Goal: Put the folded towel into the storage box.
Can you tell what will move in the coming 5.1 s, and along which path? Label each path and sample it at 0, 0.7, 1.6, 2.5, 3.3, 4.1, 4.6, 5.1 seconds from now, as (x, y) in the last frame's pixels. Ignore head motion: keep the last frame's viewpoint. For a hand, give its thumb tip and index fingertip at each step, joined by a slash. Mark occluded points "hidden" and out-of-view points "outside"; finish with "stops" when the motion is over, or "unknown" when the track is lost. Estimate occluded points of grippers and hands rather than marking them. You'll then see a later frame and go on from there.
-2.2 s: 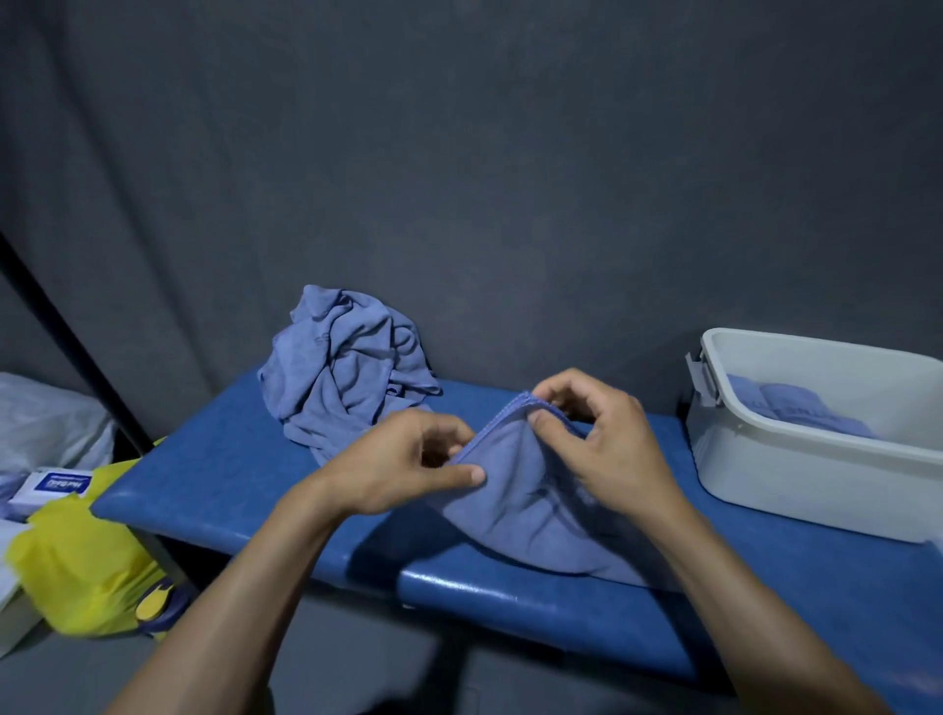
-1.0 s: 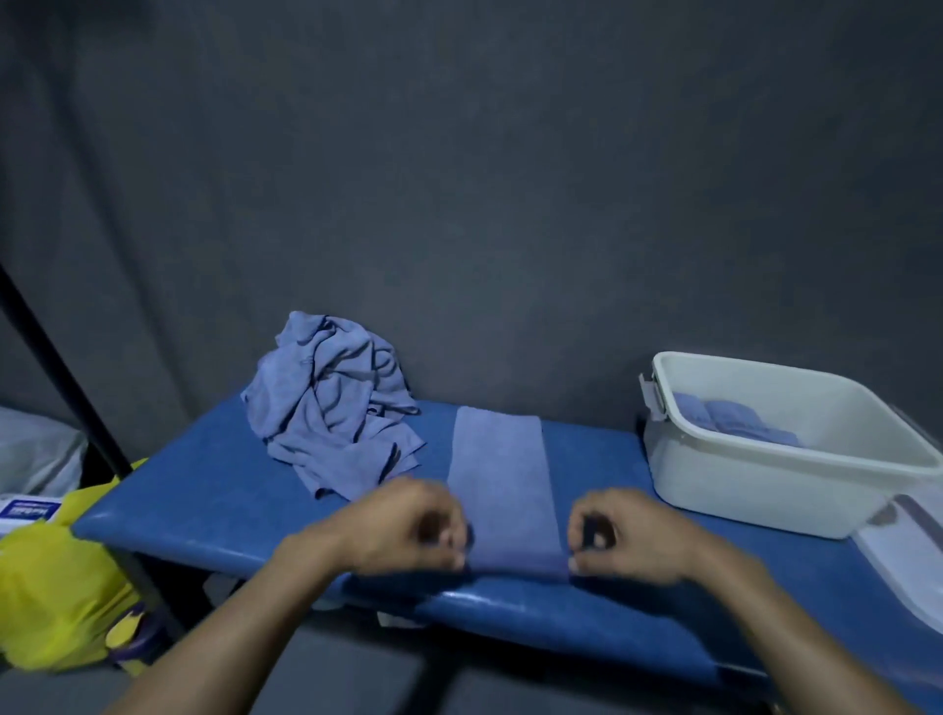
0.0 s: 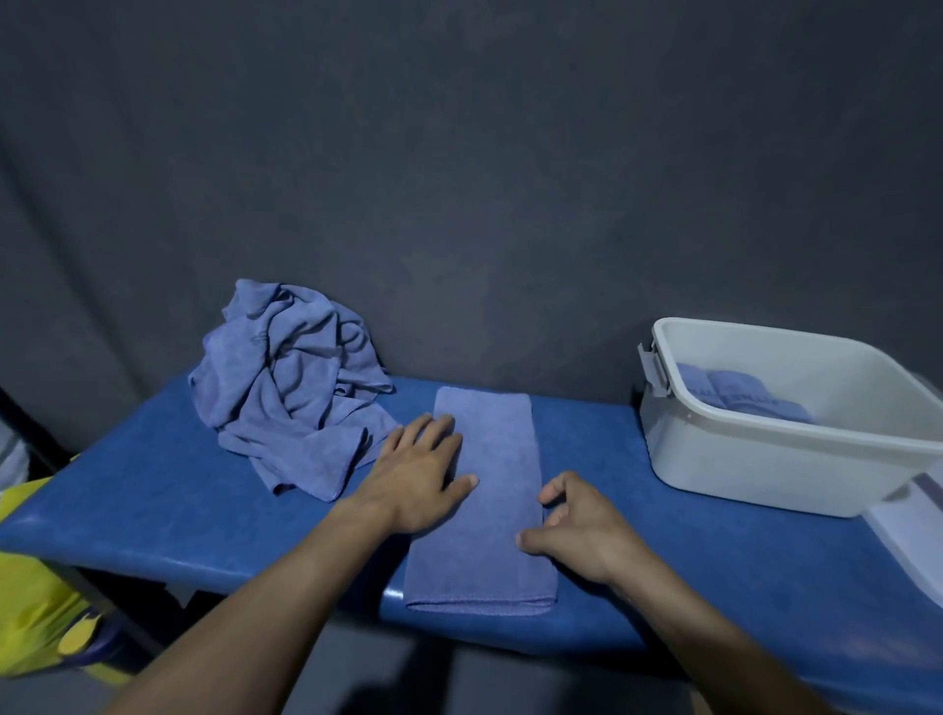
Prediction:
left hand: (478, 475)/(456, 434) (446, 649)/(472, 565) (430, 529)/(395, 555) (427, 506)/(434, 499) (434, 509)/(423, 523) (438, 495)/(442, 479) (446, 510)/(450, 489) (446, 480)/(438, 496)
right hand: (518, 542)/(542, 506) (510, 639)/(529, 591) (538, 534)/(542, 542) (543, 511)/(528, 506) (546, 518)/(562, 535) (544, 507)/(534, 490) (548, 530)/(524, 491) (536, 473)/(530, 498)

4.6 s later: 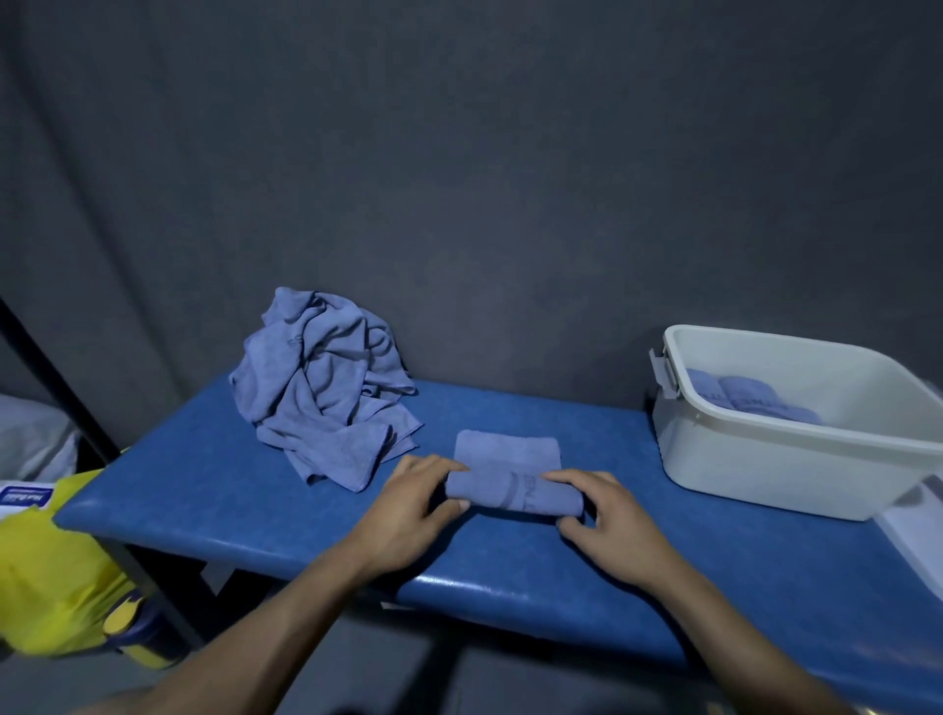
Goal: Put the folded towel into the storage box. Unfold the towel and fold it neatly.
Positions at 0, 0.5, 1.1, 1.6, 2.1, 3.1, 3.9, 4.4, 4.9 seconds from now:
blue Yoga Fitness towel: (511, 481) (512, 485) (512, 471) (527, 465) (602, 481) (825, 398) (837, 408) (826, 409) (813, 407)
left hand: (465, 500)/(470, 482) (466, 472)/(458, 489) (461, 443)/(452, 464) (497, 431)/(487, 437) (552, 467)/(565, 458) (766, 415)/(772, 409) (758, 409)/(776, 422) (761, 406)/(780, 420) (754, 382)/(779, 395)
right hand: (561, 522)/(540, 484) (551, 468)/(545, 492) (548, 449)/(569, 479) (562, 439)/(573, 470) (626, 416)/(626, 416) (808, 376)/(786, 370) (808, 394)/(820, 416) (803, 403)/(819, 379) (793, 389)/(784, 363)

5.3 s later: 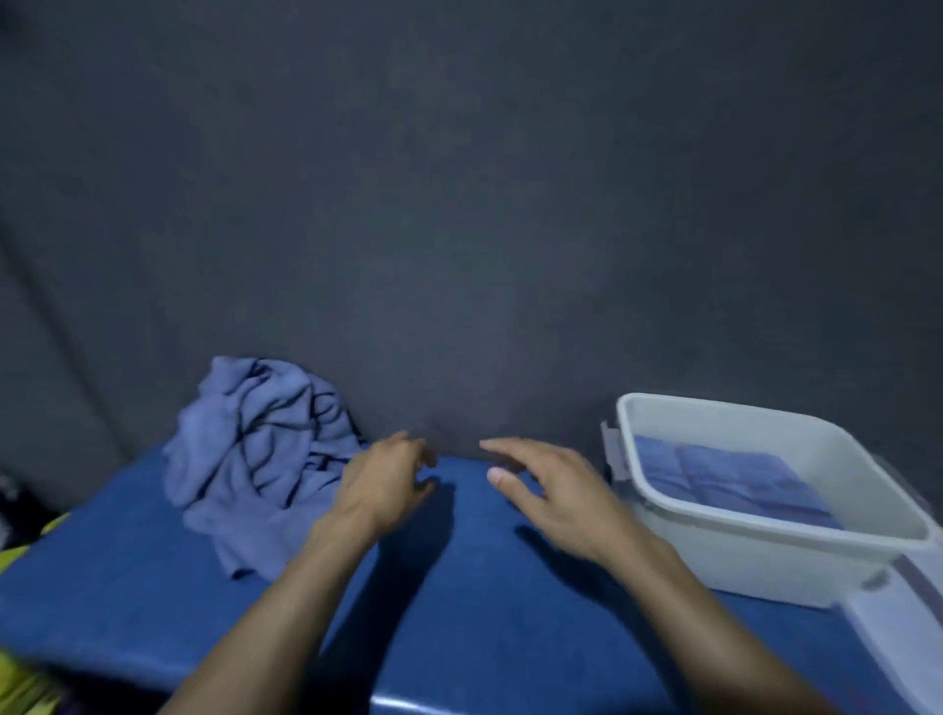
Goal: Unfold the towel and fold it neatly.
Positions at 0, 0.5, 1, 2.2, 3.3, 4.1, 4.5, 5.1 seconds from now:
blue towel: hidden (268, 490) (375, 537) (421, 616) (431, 615) (420, 548) (414, 602) (412, 559)
left hand: (435, 478)/(430, 465) (300, 483)/(273, 509) (367, 505)/(393, 507) (424, 518)/(415, 545) (422, 533)/(422, 539) (298, 456)/(329, 460) (370, 505)/(351, 535) (266, 425)/(285, 452)
right hand: (491, 471)/(480, 444) (392, 551)/(388, 526) (411, 525)/(402, 533) (432, 530)/(415, 518) (404, 574)/(406, 566) (488, 492)/(515, 523) (438, 550)/(454, 553) (543, 506)/(543, 491)

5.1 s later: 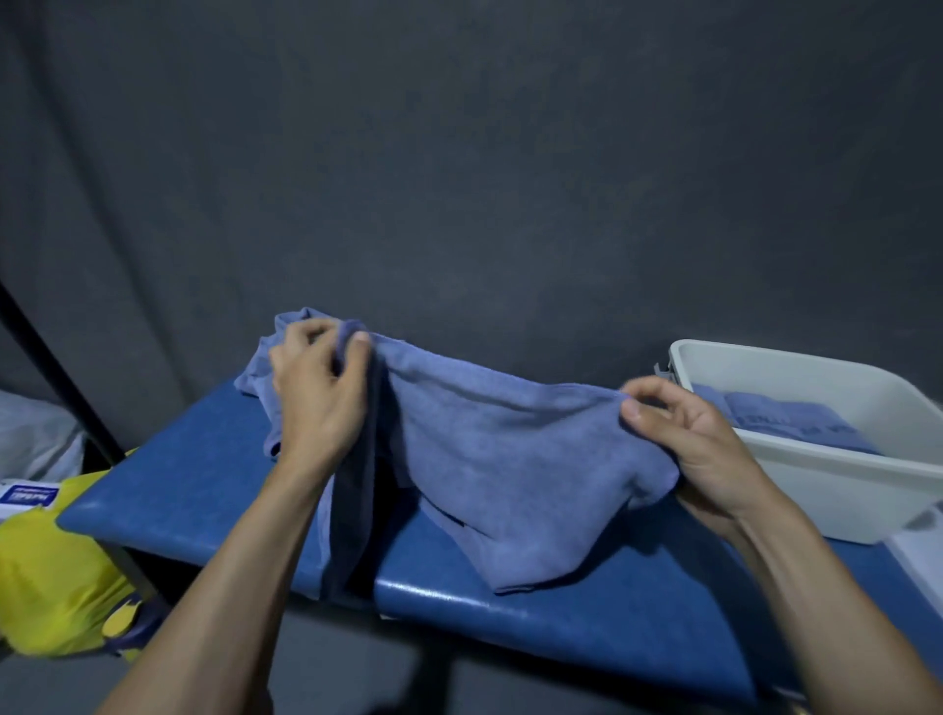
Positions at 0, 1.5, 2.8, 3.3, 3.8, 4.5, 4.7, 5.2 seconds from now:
blue towel: (494, 457) (509, 527) (543, 472) (508, 512) (505, 498) (513, 500) (577, 491) (506, 527)
left hand: (357, 337)/(372, 364) (522, 448)/(546, 431) (465, 469)/(430, 497) (394, 391)/(394, 414) (365, 384)/(366, 400) (379, 388)/(358, 386) (361, 376)/(356, 391) (341, 373)/(316, 413)
right hand: (623, 407)/(616, 402) (519, 422)/(534, 422) (667, 339)/(696, 350) (679, 344)/(704, 368) (680, 365)/(704, 378) (716, 372)/(699, 378) (753, 351)/(736, 371) (724, 388)/(708, 414)

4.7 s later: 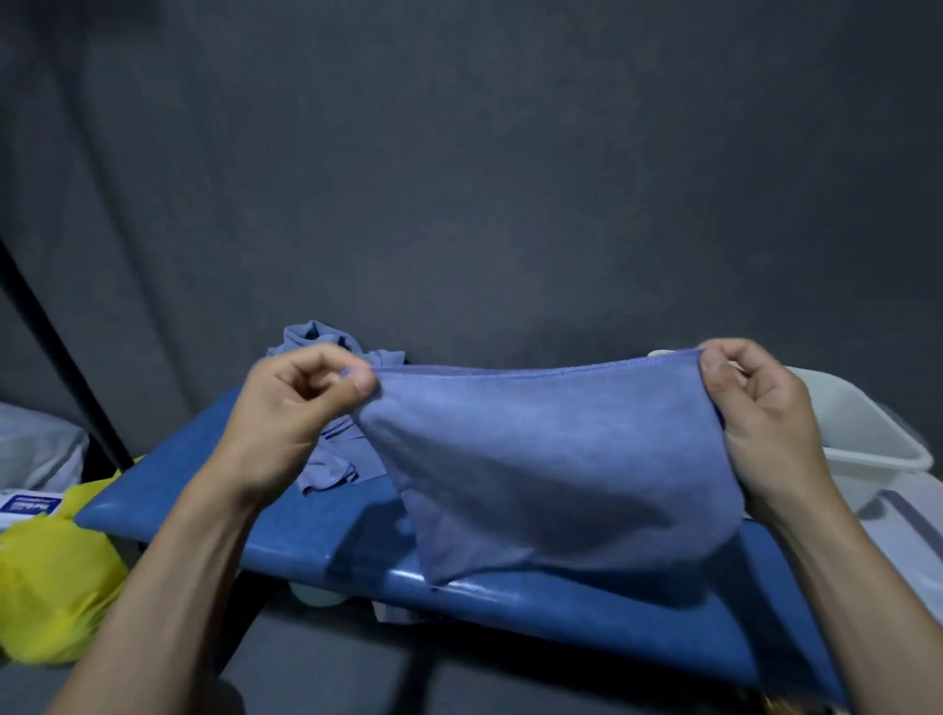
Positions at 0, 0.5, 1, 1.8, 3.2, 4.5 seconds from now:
blue towel: (560, 464) (501, 496) (508, 505) (478, 537) (498, 470) (501, 484)
left hand: (381, 367)/(374, 381) (364, 364)/(341, 399) (352, 414)/(347, 429) (416, 406)/(409, 414) (429, 408)/(408, 377) (388, 529)/(375, 511)
right hand: (704, 349)/(691, 366) (681, 379)/(670, 403) (666, 421)/(672, 444) (553, 452)/(568, 451) (569, 416)/(574, 375) (614, 556)/(630, 541)

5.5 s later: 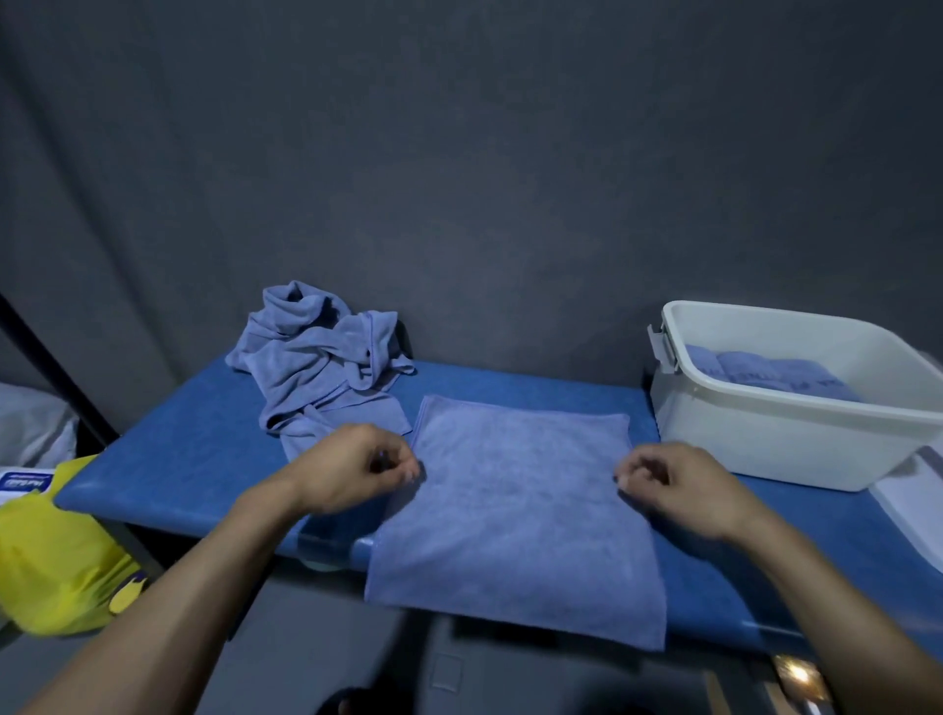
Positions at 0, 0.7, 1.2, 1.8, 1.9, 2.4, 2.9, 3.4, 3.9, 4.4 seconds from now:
blue towel: (519, 509) (513, 501) (512, 504) (514, 508) (517, 506) (518, 494) (515, 478) (518, 478) (518, 478) (517, 471)
left hand: (408, 472)/(414, 480) (435, 402)/(438, 399) (439, 395)/(429, 404) (444, 402)/(434, 401) (444, 405)/(436, 405) (432, 383)/(431, 381) (446, 385)/(453, 381) (387, 471)/(416, 441) (403, 555)/(438, 520) (397, 491)/(420, 488)
right hand: (624, 482)/(623, 490) (576, 421)/(582, 419) (580, 411)/(589, 410) (602, 413)/(603, 419) (601, 399)/(602, 406) (604, 399)/(597, 396) (581, 403)/(571, 382) (607, 488)/(585, 446) (614, 607)/(592, 525) (629, 570)/(610, 523)

